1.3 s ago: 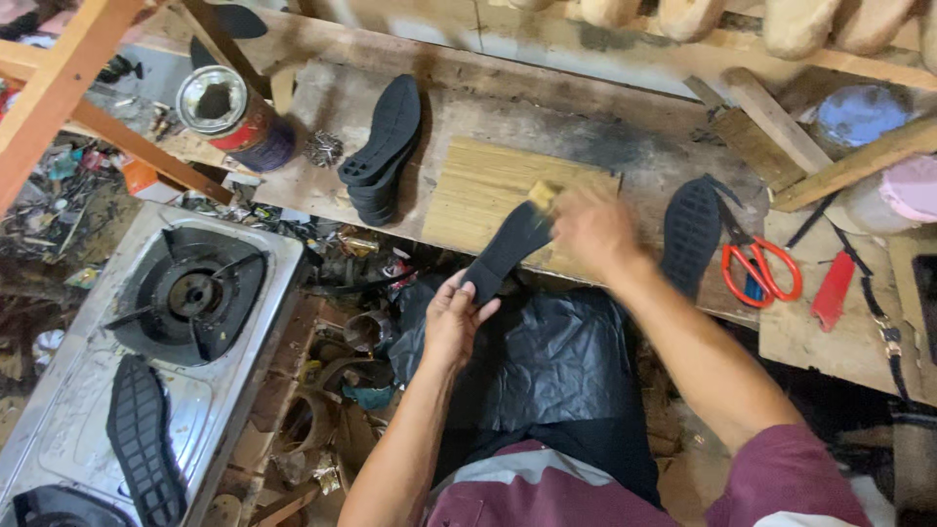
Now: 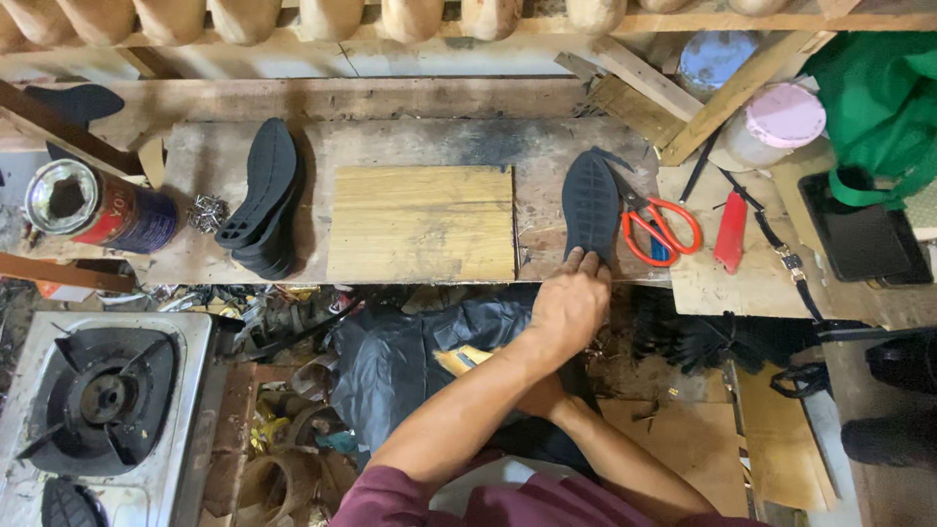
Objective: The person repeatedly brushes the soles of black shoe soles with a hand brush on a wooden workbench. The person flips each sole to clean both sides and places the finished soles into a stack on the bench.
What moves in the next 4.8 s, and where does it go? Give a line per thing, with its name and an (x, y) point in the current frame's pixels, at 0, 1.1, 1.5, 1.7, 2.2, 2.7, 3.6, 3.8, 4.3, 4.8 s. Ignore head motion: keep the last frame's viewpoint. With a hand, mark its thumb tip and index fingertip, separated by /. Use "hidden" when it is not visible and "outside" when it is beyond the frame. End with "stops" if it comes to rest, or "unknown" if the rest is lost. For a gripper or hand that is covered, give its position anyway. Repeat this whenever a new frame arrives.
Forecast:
yellow brush with green tip: (467, 360) (499, 324) (448, 273) (447, 186) (485, 190) (447, 318) (455, 324) (479, 279) (453, 225) (447, 288)
black shoe sole: (263, 183) (309, 200) (435, 251) (436, 261) (438, 255) (448, 244) (448, 245) (450, 238) (434, 270) (451, 244)
left hand: (596, 295)/(595, 280) (322, 246)/(289, 231) (418, 328)/(404, 302) (414, 324)/(405, 300) (416, 316)/(407, 291) (409, 315)/(406, 288) (382, 299)/(413, 279) (386, 303)/(414, 281) (417, 299)/(411, 278) (399, 304)/(409, 285)
right hand: (488, 378)/(494, 364) (491, 338)/(504, 333) (442, 287)/(456, 279) (442, 199)/(450, 187) (464, 219)/(469, 203) (437, 325)/(442, 313) (448, 335)/(451, 317) (465, 300)/(472, 304) (453, 244)/(470, 242) (445, 309)/(453, 300)

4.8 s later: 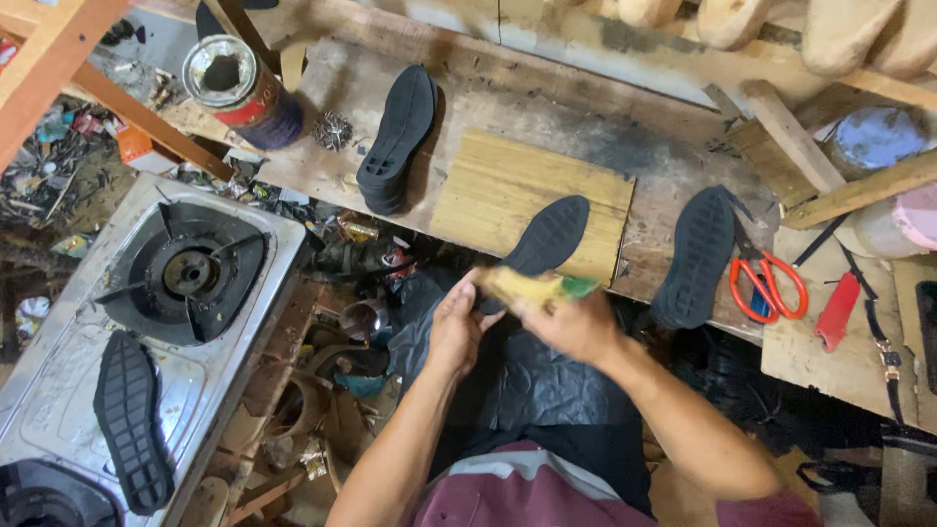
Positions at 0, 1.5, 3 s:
yellow brush with green tip: (527, 288) (484, 252) (518, 303)
black shoe sole: (539, 247) (506, 233) (505, 245)
left hand: (469, 288)/(480, 272) (440, 276)/(461, 283) (448, 282)/(455, 272)
right hand: (519, 307)/(528, 302) (498, 263)/(517, 266) (517, 326)/(518, 308)

